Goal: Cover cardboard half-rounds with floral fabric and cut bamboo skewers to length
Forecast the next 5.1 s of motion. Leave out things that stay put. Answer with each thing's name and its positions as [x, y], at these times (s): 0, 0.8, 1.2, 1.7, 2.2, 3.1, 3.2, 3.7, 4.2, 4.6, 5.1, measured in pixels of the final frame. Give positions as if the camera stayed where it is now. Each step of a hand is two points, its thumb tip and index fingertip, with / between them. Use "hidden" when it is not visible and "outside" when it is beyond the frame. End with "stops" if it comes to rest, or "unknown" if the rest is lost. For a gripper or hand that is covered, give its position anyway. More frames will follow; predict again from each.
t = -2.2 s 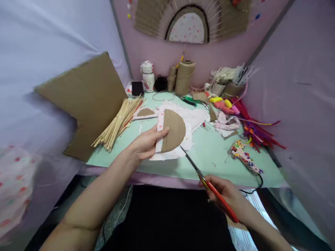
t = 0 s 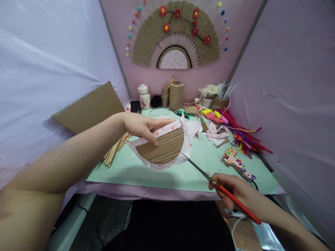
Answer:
cardboard half-round with floral fabric: [164, 146] [164, 146] [164, 147] [159, 145] [165, 153] [161, 154] [158, 152] [161, 150] [158, 155] stops
red and yellow scissors: [214, 183] [214, 184] [213, 184] [213, 184] [199, 154] [187, 144] stops
left hand: [154, 150]/[177, 132] [153, 151]/[178, 134] [158, 147]/[178, 120] [151, 150]/[173, 130] [155, 160]/[164, 131] [156, 156]/[148, 139] [153, 154]/[145, 138] [158, 151]/[157, 141] [159, 175]/[155, 162] [158, 172]/[157, 171] [156, 170]/[156, 172]
right hand: [217, 199]/[212, 196] [216, 201]/[210, 198] [208, 199]/[208, 197] [212, 197]/[210, 198] [192, 160]/[199, 164] [177, 146]/[173, 144] [182, 144]/[180, 142] [174, 161]/[167, 155] [164, 166]/[162, 167] [160, 164]/[161, 165] [167, 153]/[165, 154]

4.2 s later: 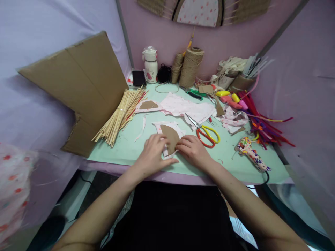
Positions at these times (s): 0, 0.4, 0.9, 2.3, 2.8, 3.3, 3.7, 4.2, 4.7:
cardboard half-round with floral fabric: [170, 138] [169, 137] [169, 137] [169, 138] [178, 144] [149, 113] [140, 94] [147, 112] [152, 119]
red and yellow scissors: [202, 129] [202, 129] [202, 129] [202, 129] [202, 129] [200, 128] [199, 143] [183, 148] [181, 148]
left hand: [171, 160]/[166, 146] [168, 156]/[166, 155] [166, 153]/[166, 155] [150, 150]/[155, 143] [175, 145]/[180, 144] [157, 120]/[154, 114] [153, 98]/[143, 85] [150, 112]/[149, 99] [150, 120]/[159, 106]
right hand: [175, 151]/[171, 151] [170, 147]/[171, 148] [180, 137]/[177, 137] [167, 160]/[163, 157] [184, 166]/[178, 166] [201, 136]/[204, 138] [188, 152]/[190, 148] [186, 158]/[170, 159] [179, 154]/[167, 159]

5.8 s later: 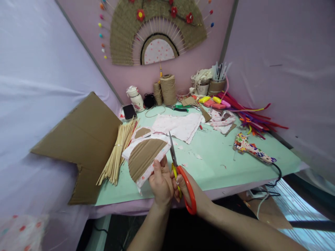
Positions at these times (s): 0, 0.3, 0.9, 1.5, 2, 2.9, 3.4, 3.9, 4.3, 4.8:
cardboard half-round with floral fabric: [146, 157] [145, 157] [144, 159] [146, 154] [152, 150] [170, 160] stops
red and yellow scissors: [177, 169] [177, 170] [179, 172] [187, 174] [196, 147] stops
right hand: [173, 177]/[168, 182] [173, 177]/[168, 182] [173, 177]/[172, 186] [178, 178]/[186, 187] [196, 152]/[196, 151] [176, 172]/[175, 175] [174, 174]/[176, 174] [174, 167]/[175, 168] [186, 154]/[185, 155] [191, 177]/[184, 173]

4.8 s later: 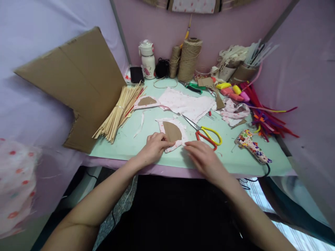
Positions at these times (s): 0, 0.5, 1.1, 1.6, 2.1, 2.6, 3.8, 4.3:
cardboard half-round with floral fabric: [172, 133] [173, 133] [178, 131] [162, 119] [156, 120] stops
colorful patterned hot glue gun: [253, 146] [253, 146] [253, 146] [251, 141] [253, 139] [212, 154] [200, 159] [201, 159]
left hand: [163, 147]/[172, 147] [161, 144]/[167, 138] [170, 137]/[169, 132] [163, 126]/[159, 118] [157, 128]/[153, 118] [158, 129]/[152, 121] stops
right hand: [189, 155]/[182, 150] [174, 160]/[167, 151] [173, 161]/[168, 150] [241, 140]/[249, 134] [245, 145]/[247, 142] [206, 166]/[201, 164] [193, 167]/[192, 169] [195, 168]/[195, 171]

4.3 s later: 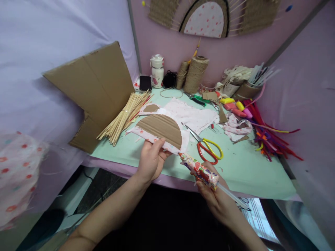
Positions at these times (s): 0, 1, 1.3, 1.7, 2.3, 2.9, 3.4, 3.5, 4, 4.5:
cardboard half-round with floral fabric: [160, 130] [167, 135] [168, 136] [168, 136] [168, 136] [167, 137] [169, 138] [169, 139] [170, 141] [164, 135]
colorful patterned hot glue gun: [201, 172] [202, 172] [202, 172] [203, 172] [203, 171] [205, 169] [208, 167] [209, 166] [210, 165] [211, 163]
left hand: [163, 139]/[157, 131] [162, 140]/[163, 132] [163, 141]/[164, 132] [163, 142]/[164, 133] [165, 143]/[163, 134] [167, 144]/[162, 137] [168, 146]/[162, 137] [169, 147]/[163, 138] [169, 150]/[163, 137] [164, 141]/[159, 133]
right hand: [195, 181]/[194, 184] [196, 183]/[192, 185] [195, 182]/[193, 186] [196, 182]/[193, 185] [196, 184]/[196, 192] [198, 181]/[195, 189] [200, 177]/[194, 183] [200, 178]/[194, 183] unknown

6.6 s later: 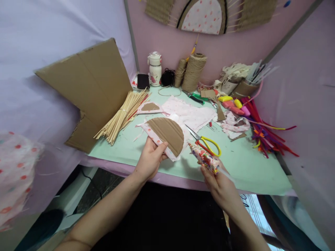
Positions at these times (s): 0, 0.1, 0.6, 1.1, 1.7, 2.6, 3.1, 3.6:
colorful patterned hot glue gun: [206, 158] [217, 153] [239, 150] [240, 154] stops
left hand: [167, 142]/[160, 134] [165, 141]/[159, 132] [163, 139]/[164, 125] [164, 142]/[161, 130] [167, 146]/[165, 138] [170, 146]/[169, 143] [173, 148]/[171, 146] [173, 149]/[172, 144]
right hand: [201, 168]/[199, 168] [212, 162]/[212, 159] [225, 155]/[228, 144] [200, 167]/[176, 133] [174, 177]/[184, 136] [184, 152]/[182, 164] [180, 155]/[183, 166] [182, 151]/[182, 164]

